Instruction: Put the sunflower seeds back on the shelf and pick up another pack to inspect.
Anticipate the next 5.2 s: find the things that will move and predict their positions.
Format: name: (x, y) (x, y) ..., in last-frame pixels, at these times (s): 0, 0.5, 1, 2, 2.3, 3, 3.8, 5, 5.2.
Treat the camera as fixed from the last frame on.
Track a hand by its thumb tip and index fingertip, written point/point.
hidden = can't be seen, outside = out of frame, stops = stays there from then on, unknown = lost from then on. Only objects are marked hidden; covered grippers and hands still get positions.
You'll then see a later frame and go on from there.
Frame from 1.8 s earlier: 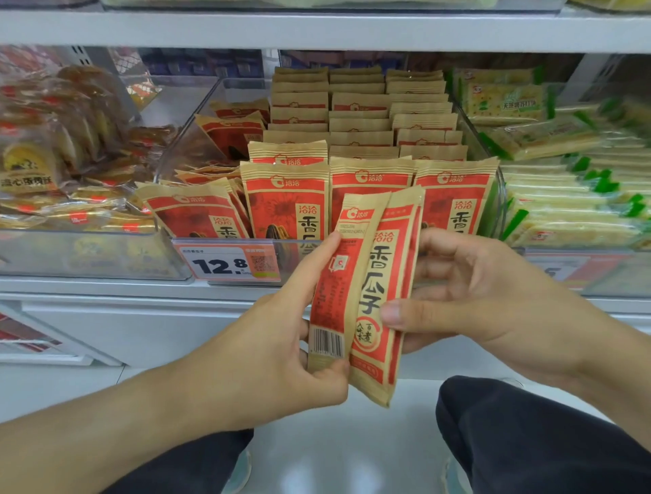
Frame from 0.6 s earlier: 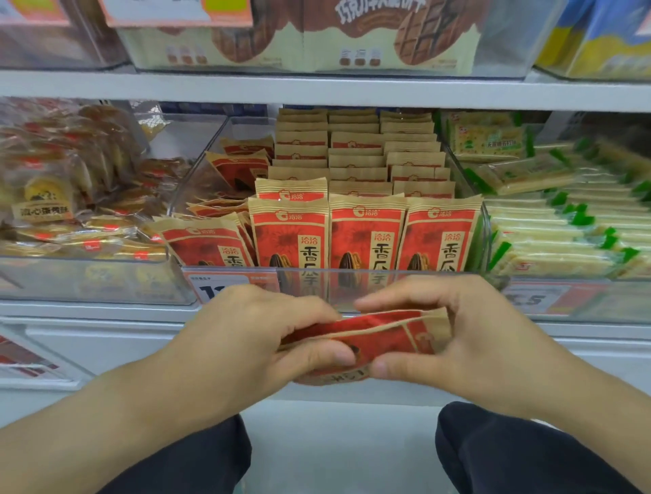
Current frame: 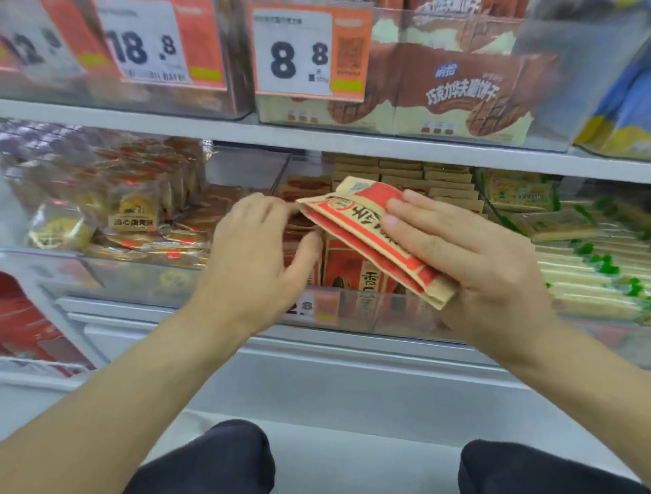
red and tan sunflower seed pack: (378, 239) (279, 208) (282, 203) (302, 192) (302, 190) (295, 184) hidden hidden hidden
red and tan sunflower seed pack: (352, 280) (352, 280) (352, 280) (352, 280) (352, 280) (352, 280) (352, 280) (355, 251) (371, 239)
left hand: (314, 233)/(297, 220) (298, 255)/(291, 243) (290, 235)/(291, 228) (267, 215)/(280, 211) (286, 241)/(283, 211) (280, 216)/(268, 198) (275, 235)/(265, 194) (293, 235)/(295, 201) (304, 204)/(316, 191)
right hand: (392, 258)/(388, 214) (323, 215)/(283, 191) (298, 202)/(288, 189) (305, 188)/(315, 194) (303, 190)/(311, 193) (299, 243)/(294, 201) (265, 187)/(276, 191) (365, 222)/(363, 221) (390, 215)/(389, 201)

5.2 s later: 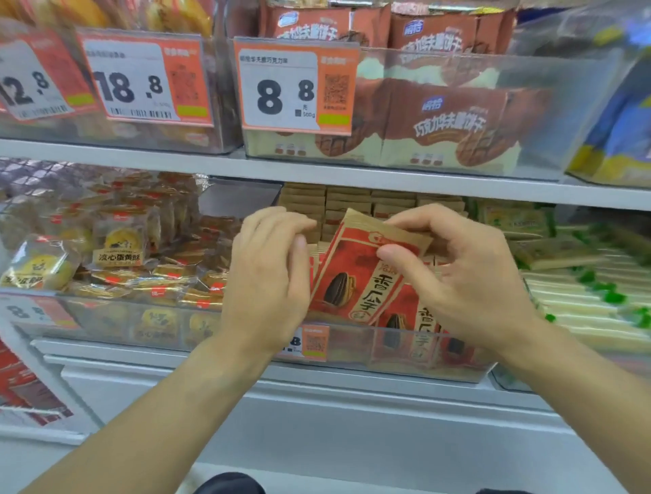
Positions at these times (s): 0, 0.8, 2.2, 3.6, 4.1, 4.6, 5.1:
red and tan sunflower seed pack: (364, 273) (442, 369) (512, 300) (428, 311) (412, 308) (439, 267) (437, 280)
left hand: (293, 237)/(307, 223) (413, 258)/(416, 297) (503, 278)/(503, 267) unknown
right hand: (382, 248)/(381, 233) (487, 325)/(466, 322) (548, 331)/(534, 276) (453, 257)/(422, 274) (416, 308)/(411, 262) (447, 310)/(438, 262) (464, 317)/(441, 265)

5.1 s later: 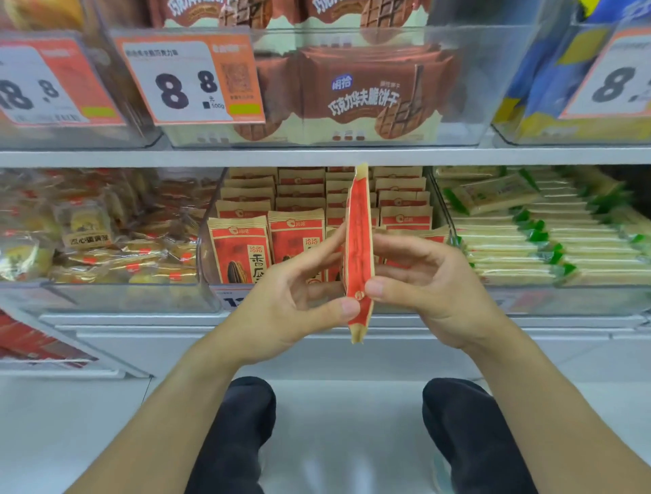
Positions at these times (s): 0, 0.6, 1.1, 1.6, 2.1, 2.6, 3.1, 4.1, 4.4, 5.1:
red and tan sunflower seed pack: (359, 255) (356, 252) (358, 292) (383, 457) (368, 474) (355, 458) (374, 484) (370, 439) (361, 434) (356, 445)
left hand: (356, 304)/(354, 228) (354, 293)/(353, 226) (338, 297)/(354, 285) (363, 460)/(382, 456) (346, 452)/(360, 459) (367, 438)/(352, 393) (365, 438)/(388, 452) (385, 492)/(365, 424) (378, 486)/(373, 433) (352, 441)/(359, 439)
right hand: (372, 291)/(363, 240) (366, 314)/(359, 233) (371, 327)/(389, 262) outside/(408, 472) (385, 487)/(389, 480) (369, 458)/(366, 460) (376, 438)/(375, 458) (381, 447)/(376, 446) (371, 472)/(372, 438) outside/(366, 439)

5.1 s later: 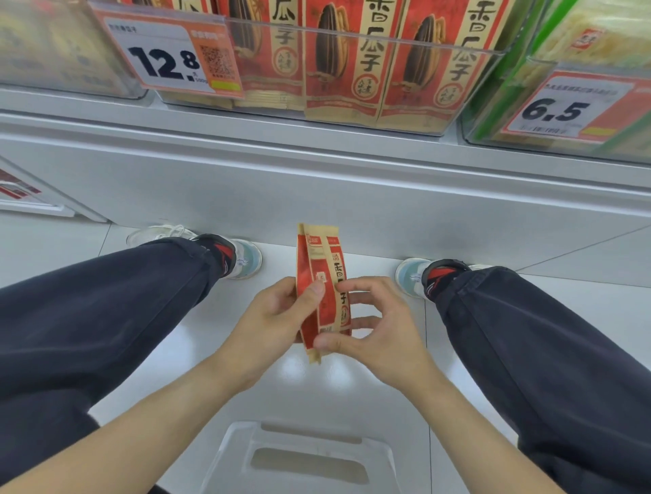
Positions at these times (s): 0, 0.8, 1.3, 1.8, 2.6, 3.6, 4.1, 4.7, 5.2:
red and tan sunflower seed pack: (323, 290) (340, 296) (338, 302) (339, 283) (318, 192) outside outside (258, 36) (258, 36)
red and tan sunflower seed pack: (264, 39) (264, 39) (264, 39) (264, 39) (264, 39) hidden hidden outside (270, 74)
left hand: (318, 282)/(329, 288) (319, 294)/(332, 295) (312, 286)/(323, 300) (317, 297)/(335, 287) (261, 243)/(293, 203) outside outside outside unknown
right hand: (314, 341)/(338, 288) (341, 310)/(353, 283) (331, 313)/(348, 292) (332, 294)/(348, 272) (307, 166)/(284, 186) outside outside outside unknown

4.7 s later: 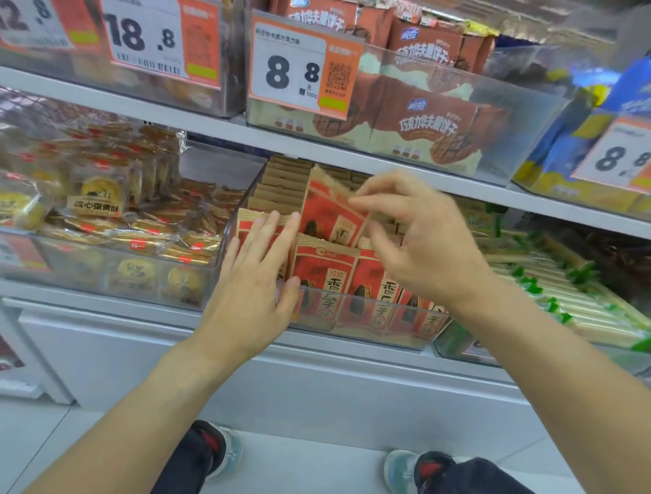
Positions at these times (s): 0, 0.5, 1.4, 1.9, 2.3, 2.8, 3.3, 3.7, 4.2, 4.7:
red and tan sunflower seed pack: (334, 214) (347, 329) outside outside (325, 488) outside outside outside outside outside
left hand: (296, 275)/(294, 213) (326, 286)/(335, 276) outside outside outside outside outside outside outside outside
right hand: (367, 214)/(351, 200) (423, 274)/(421, 277) outside outside outside outside outside outside outside outside

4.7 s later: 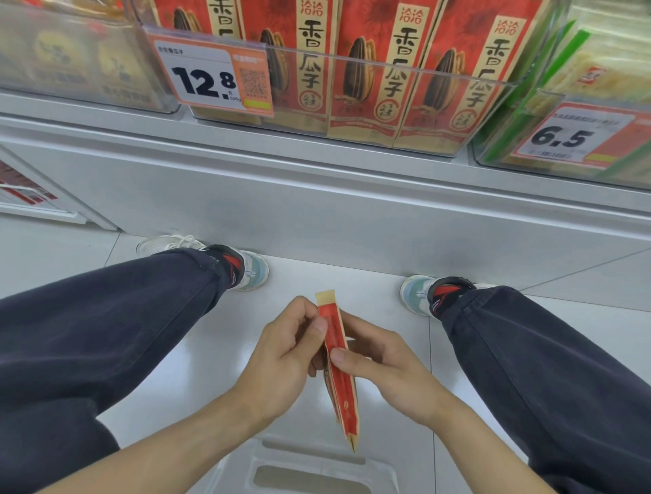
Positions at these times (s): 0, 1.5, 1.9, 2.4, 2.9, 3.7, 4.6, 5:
red and tan sunflower seed pack: (339, 369) (356, 308) (335, 334) (329, 329) (327, 335) (321, 355) (336, 298) (330, 309)
left hand: (325, 319)/(322, 336) (342, 340)/(336, 354) (320, 323)/(326, 329) (296, 313)/(309, 303) (323, 314)/(319, 279) (321, 314)/(341, 330) (349, 345)/(343, 294) (334, 315)/(342, 308)
right hand: (330, 347)/(313, 314) (353, 339)/(355, 286) (327, 350)/(356, 293) (338, 339)/(348, 321) (333, 340)/(344, 330) (331, 341)/(331, 337) (340, 353)/(341, 309) (325, 367)/(353, 327)

